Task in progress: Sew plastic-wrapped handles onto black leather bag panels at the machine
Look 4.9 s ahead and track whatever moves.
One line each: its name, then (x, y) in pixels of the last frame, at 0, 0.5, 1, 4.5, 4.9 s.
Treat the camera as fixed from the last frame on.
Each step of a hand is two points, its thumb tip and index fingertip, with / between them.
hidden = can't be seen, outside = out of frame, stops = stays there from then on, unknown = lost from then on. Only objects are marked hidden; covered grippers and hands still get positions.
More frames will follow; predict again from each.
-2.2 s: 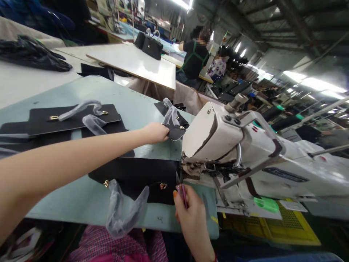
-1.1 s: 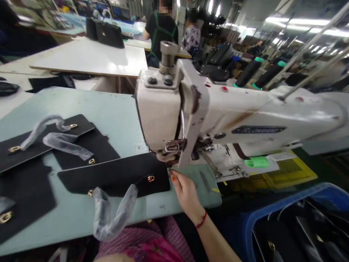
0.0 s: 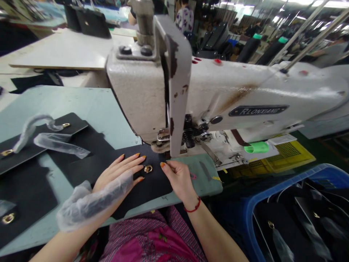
black leather panel with plastic-wrapped handle: (123, 178) (120, 171) (120, 176) (128, 160) (125, 163)
left hand: (139, 176)/(143, 166) (136, 167)/(140, 161) unknown
right hand: (161, 164)/(166, 176) (163, 171)/(165, 182) (161, 176)/(164, 185) (159, 155)/(163, 168) (158, 155)/(162, 168)

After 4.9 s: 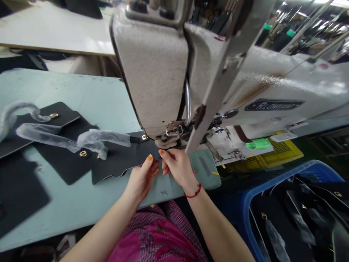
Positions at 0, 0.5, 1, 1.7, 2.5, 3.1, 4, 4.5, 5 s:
black leather panel with plastic-wrapped handle: (124, 159) (124, 158) (122, 156) (119, 152) (126, 183) (123, 185) (158, 186) (160, 202) (161, 203)
left hand: (154, 157)/(154, 163) (156, 153)/(151, 165) (159, 153)/(150, 168) (157, 145)/(150, 157) (160, 154)/(163, 164) (156, 138)/(151, 130) (147, 148)/(149, 140) (154, 180)/(151, 169) unknown
right hand: (160, 150)/(163, 164) (161, 153)/(161, 164) (167, 165)/(164, 174) (164, 176)/(162, 182) (169, 169)/(164, 165) (151, 152)/(156, 167) (159, 157)/(170, 167) (163, 190)/(163, 183) (168, 183)/(170, 193)

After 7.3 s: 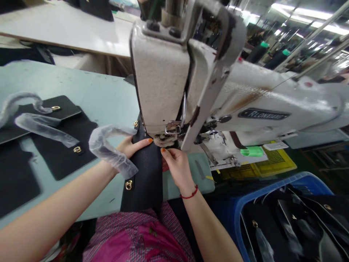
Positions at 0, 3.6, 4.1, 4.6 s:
black leather panel with plastic-wrapped handle: (146, 156) hidden (136, 153) (146, 155)
right hand: (161, 149)/(162, 161) (159, 162)/(153, 167) (153, 155)/(151, 165) (156, 156)/(162, 170)

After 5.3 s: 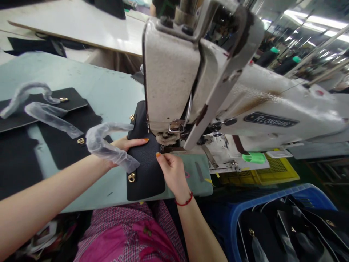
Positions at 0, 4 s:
black leather panel with plastic-wrapped handle: (145, 151) (145, 141)
left hand: (149, 143)/(152, 140) (145, 131)/(145, 128)
right hand: (157, 154)/(161, 168) (160, 165)/(153, 160)

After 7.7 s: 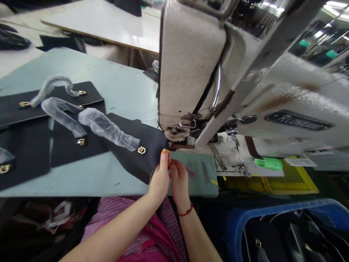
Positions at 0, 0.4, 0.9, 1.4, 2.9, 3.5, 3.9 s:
black leather panel with plastic-wrapped handle: hidden (122, 135) (120, 145) (122, 155) (115, 141) (132, 138) (111, 144)
right hand: (172, 163)/(165, 163) (162, 146)/(163, 162) (164, 147)/(166, 163) (168, 144)/(173, 160) (169, 146)/(160, 158) (168, 140)/(158, 152) (168, 144)/(160, 155)

